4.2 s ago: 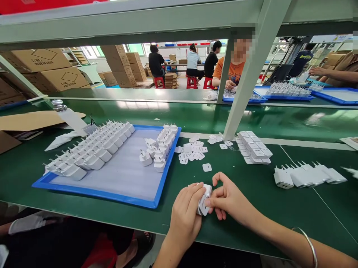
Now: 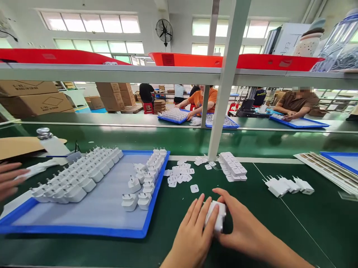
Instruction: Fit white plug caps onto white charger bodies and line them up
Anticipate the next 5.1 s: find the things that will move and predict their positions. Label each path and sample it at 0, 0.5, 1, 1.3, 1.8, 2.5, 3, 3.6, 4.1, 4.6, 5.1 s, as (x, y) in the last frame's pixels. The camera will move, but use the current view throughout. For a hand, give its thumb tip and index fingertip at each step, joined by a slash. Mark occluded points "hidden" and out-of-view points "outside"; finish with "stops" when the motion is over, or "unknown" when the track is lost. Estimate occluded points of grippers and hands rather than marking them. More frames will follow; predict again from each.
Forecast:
pair of white chargers: (216, 217) (185, 216) (179, 217) (181, 219) (181, 219) (182, 220) (183, 221) (184, 222) (187, 224) (185, 222) (184, 226)
white plug cap: (195, 188) (193, 189) (198, 191) (198, 191) (195, 198) (189, 211) (189, 213) (190, 214) (191, 215) (190, 214) (190, 219)
left hand: (205, 226)/(216, 206) (194, 221)/(189, 205) (189, 218)/(183, 205) (186, 220)/(182, 204) (185, 218)/(182, 204) (185, 220)/(183, 206) (186, 223)/(183, 207) (185, 225)/(185, 208) (187, 226)/(187, 208) (189, 223)/(186, 206) (191, 226)/(187, 209)
right hand: (222, 234)/(214, 192) (195, 190)/(194, 184) (195, 199)/(196, 190) (199, 195)/(202, 191) (194, 195)/(194, 200) (188, 208)/(195, 205) (187, 215)/(195, 209) (188, 215)/(195, 209) (187, 216)/(197, 211) (186, 215)/(197, 207) (186, 232)/(179, 218)

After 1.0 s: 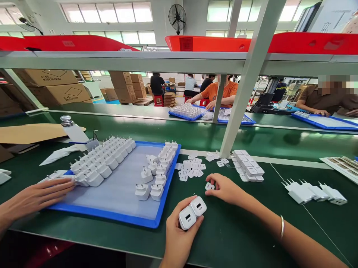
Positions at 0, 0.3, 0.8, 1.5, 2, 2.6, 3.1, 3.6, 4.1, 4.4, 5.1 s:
pair of white chargers: (192, 212) (194, 214) (194, 214) (196, 215) (196, 217) (197, 217) (200, 219) (199, 217) (197, 220) (196, 219) (194, 217)
white plug cap: (210, 186) (209, 187) (209, 195) (204, 207) (203, 209) (204, 210) (206, 211) (204, 210) (204, 215) (203, 216) (202, 210)
left hand: (202, 214)/(196, 200) (199, 215)/(195, 199) (198, 214)/(195, 199) (198, 215)/(197, 201) (198, 218)/(197, 203) (198, 220)/(199, 204) (200, 221)/(201, 204) (202, 219)/(200, 201) (205, 222)/(201, 205) (203, 221)/(202, 204) (199, 216)/(197, 201)
right hand: (207, 195)/(207, 185) (210, 191)/(213, 187) (209, 192)/(207, 196) (204, 205)/(210, 202) (202, 212)/(210, 206) (203, 212)/(210, 206) (202, 212)/(211, 208) (201, 212)/(211, 204) (200, 229)/(193, 213) (201, 213)/(195, 215) (200, 167)/(204, 167)

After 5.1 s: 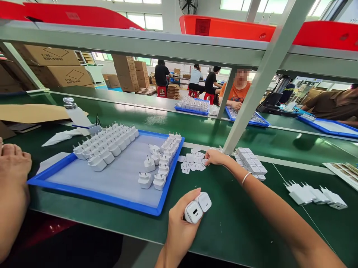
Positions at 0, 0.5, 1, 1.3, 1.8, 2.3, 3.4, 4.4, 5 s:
pair of white chargers: (198, 208) (192, 203) (196, 207) (196, 208) (196, 207) (197, 209) stops
white plug cap: (204, 202) (197, 195) (200, 197) (200, 199) (200, 198) (201, 199) stops
white plug cap: (205, 161) (208, 189) (199, 211) (199, 212) (200, 213) stops
left hand: (201, 207)/(200, 193) (192, 204)/(192, 191) (194, 208)/(197, 193) (194, 208)/(196, 193) (195, 209)/(197, 193) (194, 209)/(197, 195) (197, 209)/(199, 194) stops
right hand: (202, 161)/(206, 161) (208, 190)/(201, 180) (199, 213)/(191, 184) (199, 219)/(189, 186) (200, 219)/(190, 184) (199, 220)/(187, 189) (202, 219)/(198, 185) (200, 221)/(198, 185) (200, 220)/(194, 186)

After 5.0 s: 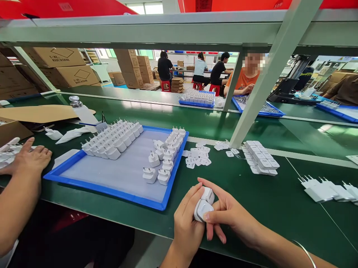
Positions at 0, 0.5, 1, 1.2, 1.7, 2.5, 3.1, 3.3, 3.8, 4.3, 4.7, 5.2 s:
pair of white chargers: (204, 205) (205, 205) (206, 207) (205, 206) (201, 204) (204, 203) (205, 204) (205, 204) (196, 198) (199, 202) (201, 204) (202, 204)
white plug cap: (208, 196) (209, 196) (210, 198) (209, 198) (208, 196) hidden hidden hidden (202, 191) hidden hidden hidden
white plug cap: (205, 211) (206, 212) (207, 215) (204, 214) (199, 210) (204, 210) (207, 213) (210, 215) (214, 194) (205, 209) (203, 210) (203, 211)
left hand: (202, 206)/(204, 191) (202, 207)/(205, 191) (204, 208)/(205, 192) (203, 207)/(205, 191) (202, 205)/(201, 188) (203, 210)/(203, 189) (205, 211)/(203, 191) (205, 209)/(203, 190) (197, 199)/(196, 184) (200, 204)/(199, 188) (203, 207)/(202, 190) (203, 206)/(202, 191)
right hand: (204, 217)/(199, 181) (205, 220)/(199, 183) (208, 223)/(202, 185) (205, 224)/(202, 186) (205, 217)/(204, 189) (206, 222)/(206, 208) (206, 222)/(213, 212) (206, 222)/(216, 218) (213, 196)/(205, 193) (206, 213)/(209, 202) (206, 215)/(213, 202) (206, 217)/(211, 200)

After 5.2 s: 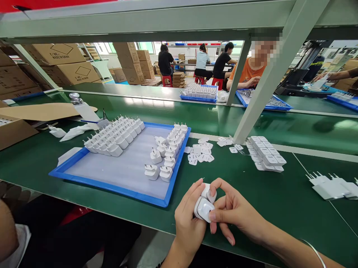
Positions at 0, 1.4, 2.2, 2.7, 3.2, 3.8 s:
pair of white chargers: (204, 202) (207, 204) (207, 204) (204, 204) (205, 210) (212, 220)
white plug cap: hidden (212, 195) (213, 195) (211, 199) (213, 204) (219, 213)
white plug cap: (206, 209) (207, 211) (206, 211) (198, 209) (199, 217) (206, 228)
left hand: (206, 203)/(205, 188) (207, 205)/(208, 188) (205, 205)/(208, 188) (210, 206)/(207, 190) (209, 210)/(208, 194) (208, 217)/(211, 200)
right hand: (209, 216)/(214, 197) (209, 218)/(201, 184) (208, 216)/(203, 185) (201, 224)/(201, 182) (201, 216)/(199, 189) (215, 237)/(206, 184)

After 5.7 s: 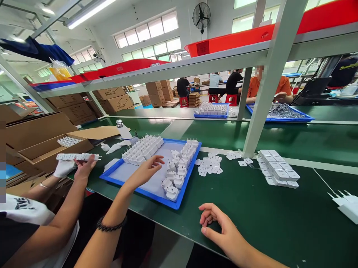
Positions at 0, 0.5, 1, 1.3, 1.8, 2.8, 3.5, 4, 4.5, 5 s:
pair of white chargers: (169, 189) (169, 189) (169, 189) (172, 192) (176, 185) (174, 186) (173, 186) stops
left hand: (166, 165)/(167, 160) (192, 155)/(187, 155) (188, 149)/(185, 150) (164, 194)/(180, 180) (171, 185)/(182, 173) (174, 192)/(188, 159) (173, 191)/(188, 156) (170, 174)/(171, 150) (181, 158)/(182, 160) (178, 165)/(179, 158)
right hand: (203, 229)/(199, 214) (204, 224)/(199, 212) (205, 226)/(199, 215) (204, 224)/(199, 216) (195, 230)/(185, 212) (177, 215)/(174, 203) stops

